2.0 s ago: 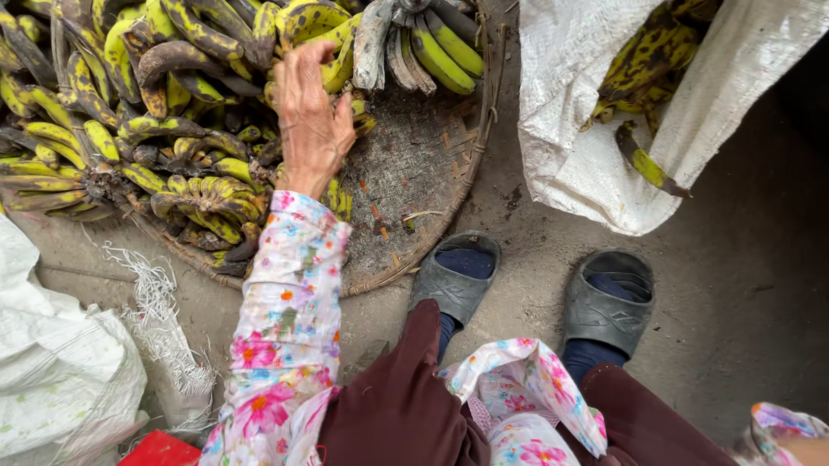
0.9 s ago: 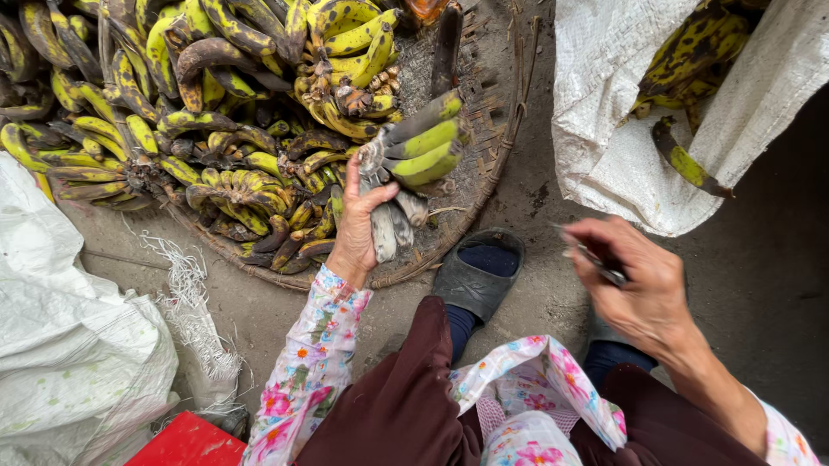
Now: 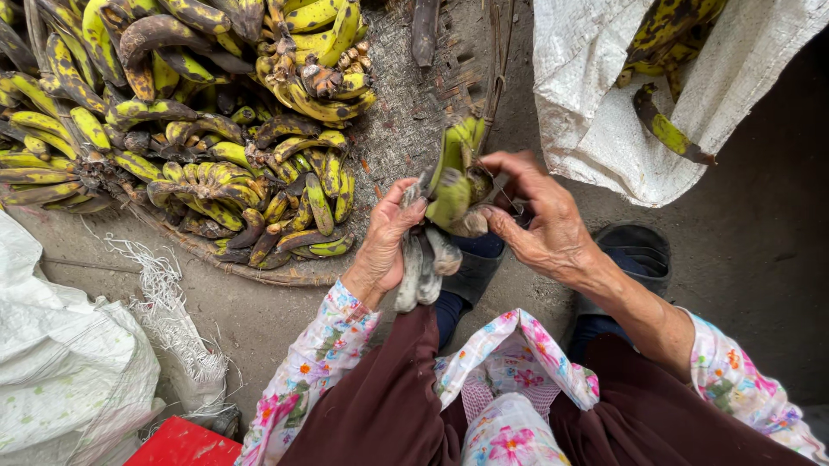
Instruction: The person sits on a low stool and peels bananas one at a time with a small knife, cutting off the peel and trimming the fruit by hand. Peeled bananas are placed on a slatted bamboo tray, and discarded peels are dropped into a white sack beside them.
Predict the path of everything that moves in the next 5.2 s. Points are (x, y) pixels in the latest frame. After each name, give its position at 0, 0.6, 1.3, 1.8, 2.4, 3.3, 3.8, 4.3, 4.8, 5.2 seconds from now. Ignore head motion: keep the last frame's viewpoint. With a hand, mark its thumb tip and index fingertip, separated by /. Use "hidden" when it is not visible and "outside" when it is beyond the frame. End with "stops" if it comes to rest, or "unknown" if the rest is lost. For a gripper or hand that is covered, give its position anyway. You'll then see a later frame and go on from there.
small dark knife: (499, 194) (470, 202) (447, 139) (489, 149) (456, 148) (459, 152) (755, 143) (802, 103) outside (812, 184)
moldy gray and green banana bunch: (438, 207) (419, 168) (358, 191) (392, 208) (383, 194) (282, 194) (450, 280) (654, 41) hidden hidden
white woven sack: (650, 84) (650, 84) (650, 84) (650, 84) (650, 84) (650, 84) (650, 84) outside (678, 44) (707, 37)
slender green banana: hidden hidden hidden hidden hidden (430, 139) (381, 98) stops
left hand: (422, 204)/(423, 182) (414, 192)/(377, 188) (334, 190)/(319, 179) (366, 207)/(355, 185) (370, 214)/(336, 210) (268, 190)/(277, 183) (435, 270)/(403, 238) outside unknown
right hand: (486, 216)/(485, 163) (460, 215)/(488, 192) (429, 201)/(430, 164) (457, 181)/(445, 180) (426, 227)/(433, 168) (448, 207)/(450, 162) (624, 191)/(647, 174) (717, 134)/(724, 124) (762, 142)/(772, 139) (772, 165)/(789, 156)

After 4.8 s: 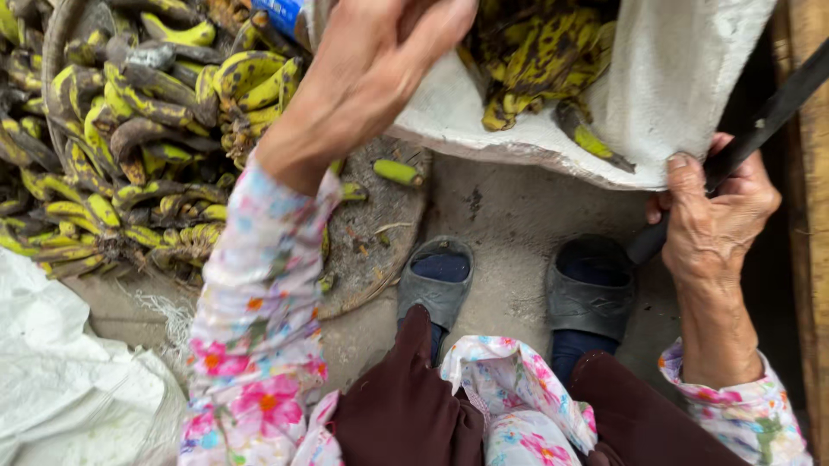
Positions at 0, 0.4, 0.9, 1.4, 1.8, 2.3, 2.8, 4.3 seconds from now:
small dark knife: (745, 142) (719, 190) (431, 230) (439, 217) (501, 150) (507, 176) (511, 145) (595, 165)
white woven sack: (563, 78) (526, 103) stops
small green banana: (396, 172) (407, 171) (380, 203) (415, 215) (456, 188) (478, 181) (472, 222) (495, 207)
right hand: (678, 151)/(690, 145) (676, 176)/(698, 163) (469, 267)/(456, 210) (464, 258)/(470, 191) (520, 225)/(519, 163) (544, 243)/(539, 198) (558, 203)/(567, 161) (529, 225)/(528, 203)

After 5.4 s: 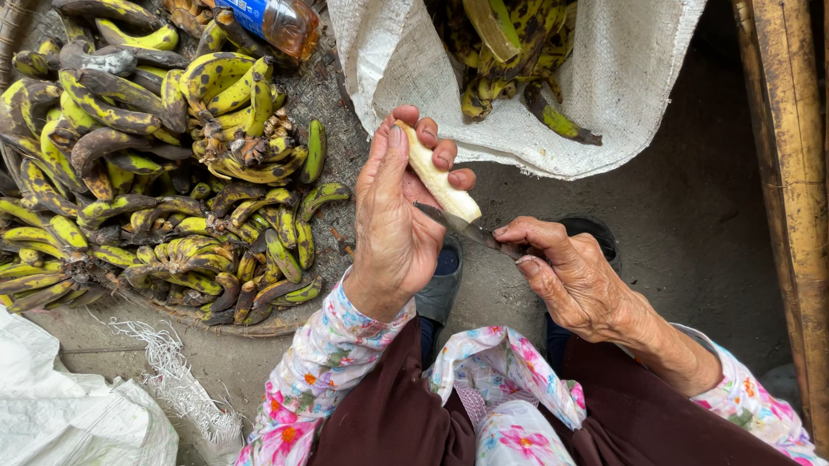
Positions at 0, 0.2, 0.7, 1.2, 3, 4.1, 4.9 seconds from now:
small dark knife: (474, 234) (470, 230) (459, 207) (429, 165) hidden (488, 201) (557, 180)
small green banana: (435, 173) (454, 187) (477, 211) (473, 212) hidden hidden hidden
small yellow-green banana: hidden hidden hidden hidden hidden (466, 213) (420, 168)
left hand: (394, 132)/(413, 116) (413, 143)/(433, 129) (436, 161)/(461, 154) (464, 186)/(467, 161) (303, 228)/(278, 202) (494, 217)/(487, 178) (407, 166)/(411, 147)
right hand: (527, 261)/(508, 232) (521, 256)/(507, 226) (509, 241)/(507, 210) (513, 231)/(507, 193) unknown

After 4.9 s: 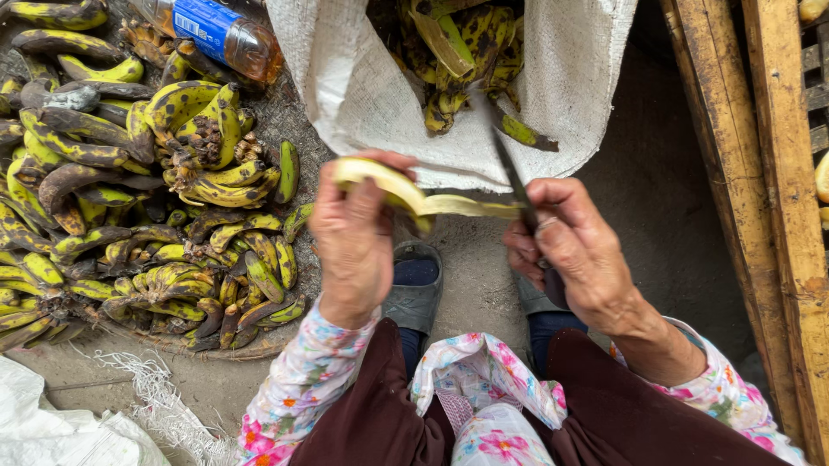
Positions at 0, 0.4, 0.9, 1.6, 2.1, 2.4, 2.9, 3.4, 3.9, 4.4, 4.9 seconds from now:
small dark knife: (516, 188) (480, 153) (510, 175) (483, 219) (463, 251) (444, 245) (419, 227) (399, 208) (496, 166) (583, 269) (535, 238)
small yellow-green banana: (382, 185) (429, 205) (457, 231) (405, 202) (390, 198) (395, 203) (425, 219) (432, 230) (439, 218) (568, 184) hidden
left hand: (368, 185)/(373, 165) (402, 204)/(401, 168) (433, 221)/(450, 188) (387, 181)/(396, 139) (329, 165)/(358, 145) (337, 168)/(364, 160) (369, 180)/(402, 175) (334, 197)/(408, 200) (442, 194)/(433, 163) (350, 240)/(373, 221) (319, 210)/(299, 189)
right hand: (556, 228)/(529, 202) (489, 230)/(484, 192) (489, 218)/(488, 199) (535, 132)/(520, 69) (497, 273)/(473, 238) (491, 272)/(472, 237) (476, 256)/(469, 221) (472, 249)/(464, 209) (502, 214)/(518, 171) (543, 207)/(532, 176) (648, 194)/(616, 160)

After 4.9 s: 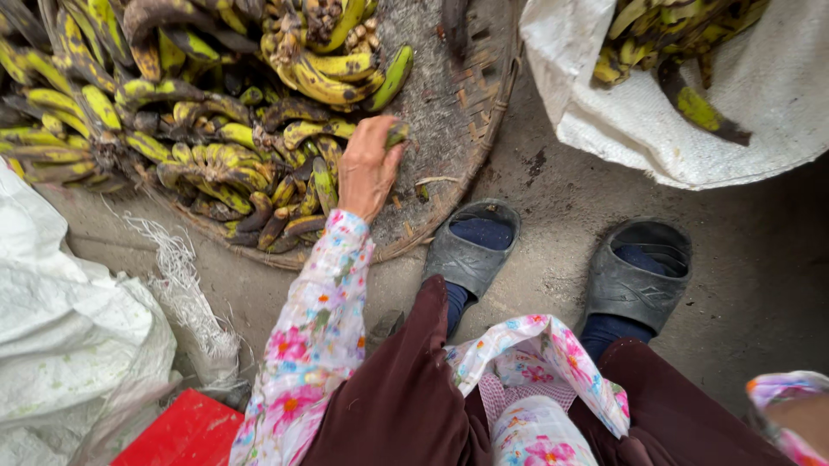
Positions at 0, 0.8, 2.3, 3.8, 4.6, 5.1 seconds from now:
small dark knife: (680, 239) (617, 152) (624, 179) (750, 154) (576, 222) (575, 225)
curved green spotted banana: (386, 133) (557, 188) (555, 185) (595, 201) (569, 142) (580, 151)
left hand: (409, 136)/(398, 105) (572, 200)/(527, 180) (569, 196)/(565, 173) (597, 213)/(622, 144) (528, 71)/(587, 51) (540, 75)/(585, 79)
right hand: outside/(794, 179) (641, 233)/(613, 162) (665, 250)/(639, 223) (668, 200)/(641, 193) (627, 277)/(618, 225) (623, 280)/(620, 234)

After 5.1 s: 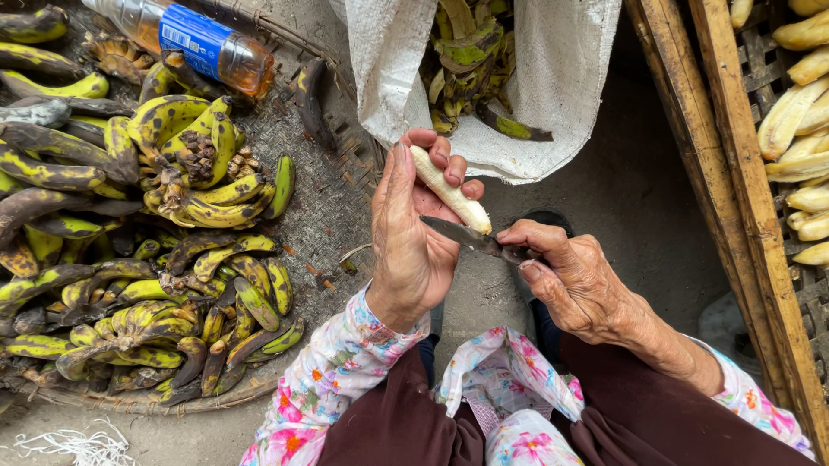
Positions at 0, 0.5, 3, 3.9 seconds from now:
small dark knife: (477, 241) (466, 238) (631, 238) (501, 215)
curved green spotted banana: (449, 189) (467, 202) hidden hidden
small yellow spotted banana: hidden hidden (214, 219) (366, 226)
left hand: (397, 149)/(428, 141) (422, 160)/(450, 158) (228, 208)/(181, 206) (349, 248)/(326, 213)
right hand: (529, 265)/(509, 233) (519, 262)/(511, 230) (611, 187)/(607, 177) (521, 240)/(481, 211)

